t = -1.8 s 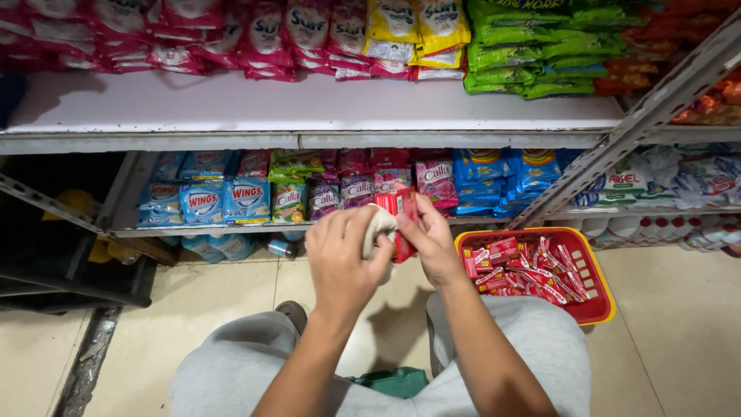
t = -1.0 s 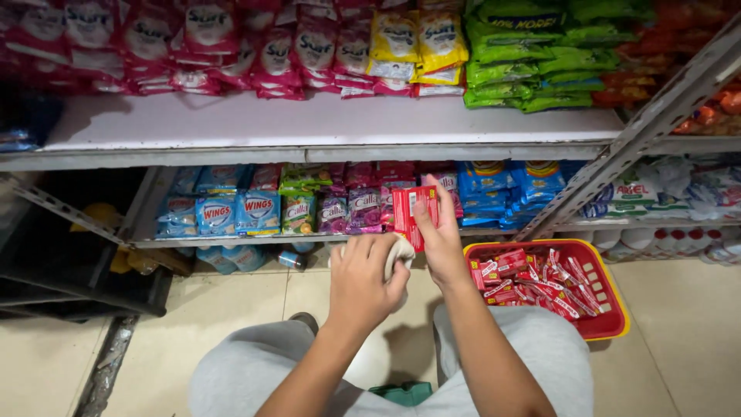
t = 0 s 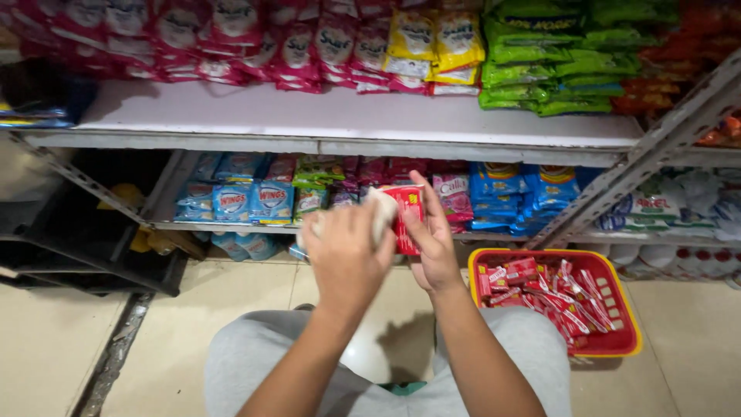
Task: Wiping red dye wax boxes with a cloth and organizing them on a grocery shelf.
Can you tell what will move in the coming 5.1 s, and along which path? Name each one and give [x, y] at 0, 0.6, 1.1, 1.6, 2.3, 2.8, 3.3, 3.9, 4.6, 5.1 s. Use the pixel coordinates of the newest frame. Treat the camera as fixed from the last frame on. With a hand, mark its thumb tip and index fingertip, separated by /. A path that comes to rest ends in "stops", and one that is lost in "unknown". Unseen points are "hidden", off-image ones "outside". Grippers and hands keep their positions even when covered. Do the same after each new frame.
white wiping cloth: [380, 211] [358, 220] [367, 204] [375, 258] [381, 243] [373, 233] [362, 218] [366, 210] [375, 211] [376, 212]
pair of red dye wax boxes: [403, 217] [387, 221] [404, 228] [402, 226] [397, 230] stops
left hand: [386, 228]/[376, 203] [364, 229]/[351, 193] [378, 220]/[381, 194] [383, 266]/[384, 248] [387, 241]/[371, 224] [392, 237]/[364, 209] [364, 232]/[366, 202] [366, 222]/[361, 185] [379, 231]/[382, 208] [379, 228]/[382, 203]
right hand: [409, 210]/[418, 172] [402, 211]/[391, 182] [420, 211]/[398, 188] [426, 198]/[401, 190] [413, 212]/[392, 196] [414, 208]/[393, 198] [407, 219]/[393, 195] [407, 216]/[398, 191] [399, 219]/[390, 195] [401, 216]/[391, 192]

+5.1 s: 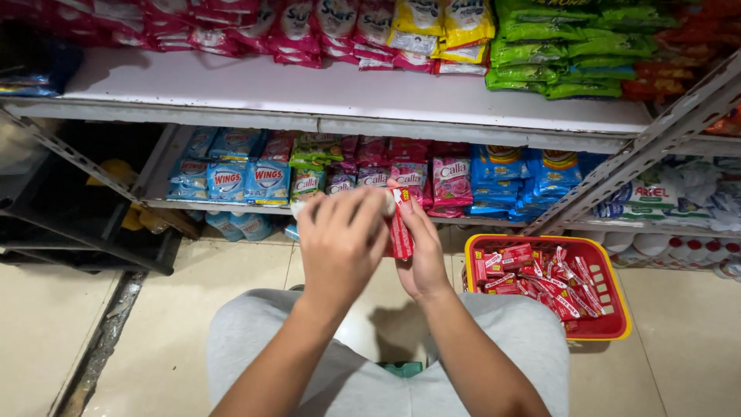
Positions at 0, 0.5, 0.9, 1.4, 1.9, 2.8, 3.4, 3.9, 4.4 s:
white wiping cloth: [380, 200] [333, 234] [339, 208] [342, 192] [339, 206] [353, 210] [316, 204] [360, 197] [379, 244]
pair of red dye wax boxes: [399, 222] [394, 213] [397, 216] [396, 222] [393, 219] [389, 220] [382, 231] [388, 223] [390, 220]
left hand: [382, 216]/[386, 191] [393, 247]/[399, 224] [383, 224]/[390, 202] [378, 202]/[385, 179] [386, 220]/[389, 194] [378, 236]/[381, 211] [364, 220]/[371, 195] [367, 207]/[373, 181] [384, 254]/[391, 224]
right hand: [405, 205]/[395, 180] [415, 203]/[403, 188] [418, 200]/[395, 186] [413, 203]/[392, 185] [410, 195]/[383, 183] [408, 201]/[382, 183] [387, 211]/[383, 187] [399, 204]/[395, 178] [404, 202]/[402, 179]

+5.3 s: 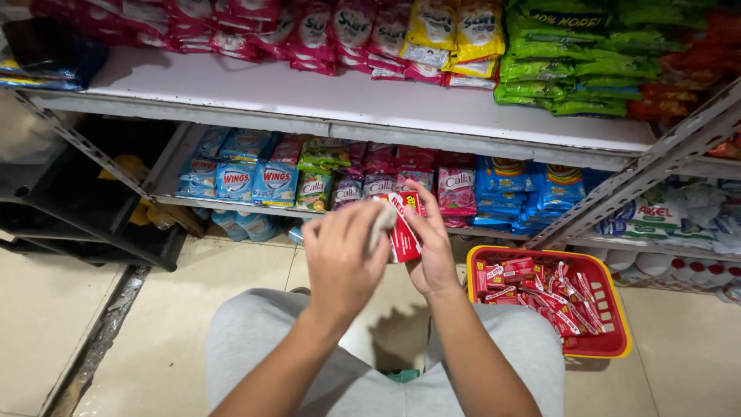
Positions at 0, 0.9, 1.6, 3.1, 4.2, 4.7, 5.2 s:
white wiping cloth: [380, 222] [378, 247] [355, 232] [187, 409] [413, 247] [407, 256] [355, 283]
pair of red dye wax boxes: [399, 226] [404, 214] [396, 210] [241, 310] [481, 250] [442, 255] [388, 241]
left hand: [383, 231]/[386, 202] [382, 255]/[392, 232] [391, 253]/[401, 232] [237, 374]/[216, 353] [461, 270]/[465, 237] [426, 274]/[423, 238] [394, 295]/[386, 265]
right hand: [412, 209]/[415, 183] [408, 198]/[411, 177] [423, 195]/[410, 173] [255, 266]/[231, 280] [518, 231]/[481, 208] [472, 236]/[444, 215] [416, 218]/[383, 200]

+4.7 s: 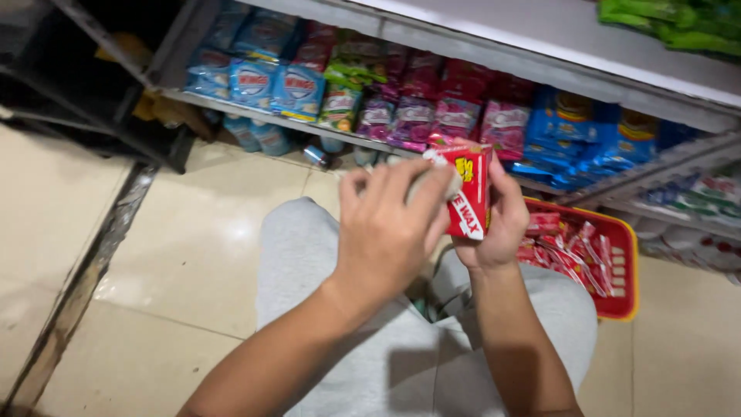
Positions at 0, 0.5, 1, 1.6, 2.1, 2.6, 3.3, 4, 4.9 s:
white wiping cloth: [423, 183] [360, 206] [379, 196] [418, 179] [394, 141] [368, 168] [406, 181] [385, 178] [426, 234]
pair of red dye wax boxes: [460, 189] [402, 166] [417, 164] [454, 161] [435, 180] [403, 181] [421, 187] [410, 185] [393, 181]
left hand: [441, 206]/[445, 163] [402, 225]/[398, 189] [438, 237]/[441, 203] [475, 225]/[481, 194] [419, 168]/[428, 135] [391, 184]/[400, 153] [409, 189]/[410, 162] [406, 174]/[389, 151] [430, 242]/[426, 222]
right hand: [498, 170]/[470, 144] [438, 142]/[402, 117] [454, 148]/[421, 130] [493, 157]/[461, 134] [464, 158]/[430, 134] [414, 169]/[424, 119] [426, 165]/[429, 129] [424, 166]/[413, 128] [406, 166]/[395, 143]

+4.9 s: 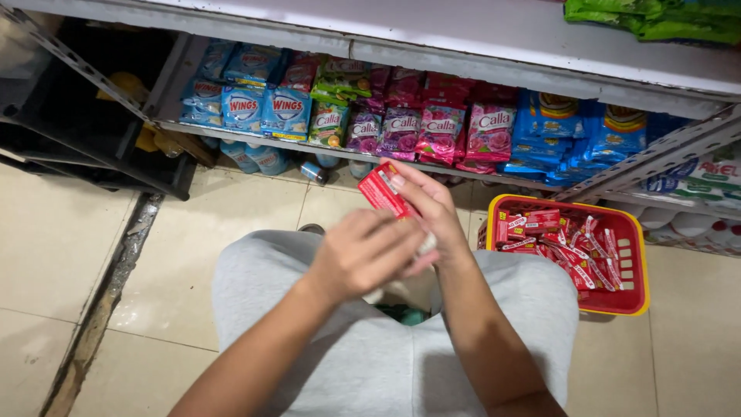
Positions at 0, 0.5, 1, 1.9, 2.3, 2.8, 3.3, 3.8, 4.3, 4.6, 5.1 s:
white wiping cloth: [421, 244] [417, 246] [367, 226] [378, 204] [423, 229] [393, 227] [407, 215] [360, 288] [375, 247] [401, 204] [414, 198]
pair of red dye wax boxes: [389, 195] [385, 196] [391, 197] [408, 198] [394, 188] [390, 187] [392, 186] [406, 209] [410, 199] [446, 174] outside
left hand: [426, 252]/[421, 233] [426, 252]/[419, 234] [397, 222]/[391, 206] [396, 187]/[388, 166] [429, 236]/[428, 215] [435, 234]/[431, 218] [418, 214]/[410, 196] [388, 253]/[362, 179] [396, 209]/[409, 171] [417, 189]/[406, 125] [431, 158]/[422, 130]
right hand: [400, 179]/[389, 157] [394, 179]/[381, 160] [399, 181]/[398, 146] [436, 168]/[401, 147] [434, 162]/[397, 145] [428, 168]/[393, 150] [433, 172]/[401, 151] [461, 169]/[426, 190] [413, 257]/[426, 205] [445, 229]/[457, 193] outside

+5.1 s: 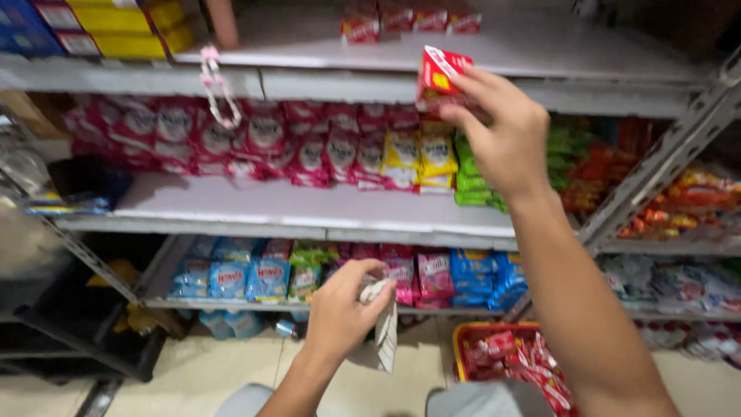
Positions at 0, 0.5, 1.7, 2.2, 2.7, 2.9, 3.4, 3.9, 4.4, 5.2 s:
white wiping cloth: [382, 319] [360, 300] [401, 309] [524, 365] [553, 378] [571, 371] [590, 342] [457, 328] [367, 310] [373, 295]
pair of red dye wax boxes: [445, 79] [391, 42] [397, 30] hidden hidden hidden hidden hidden hidden hidden
red dye wax box: hidden hidden hidden hidden hidden hidden [592, 364] [474, 312] [395, 300] [395, 287]
left hand: [390, 286]/[380, 266] [368, 274]/[362, 256] [417, 279]/[411, 266] [551, 341]/[545, 332] [573, 356]/[565, 352] [586, 344]/[579, 342] [603, 339]/[606, 322] [492, 348]/[462, 319] [378, 315]/[361, 290] [376, 289]/[377, 272]
right hand: [447, 113]/[457, 75] [393, 60]/[394, 38] [473, 125]/[472, 116] [575, 395]/[570, 386] [571, 345]/[582, 325] [569, 329]/[582, 317] [576, 354]/[590, 341] [469, 343]/[496, 317] [419, 309]/[407, 283] [417, 283]/[398, 268]

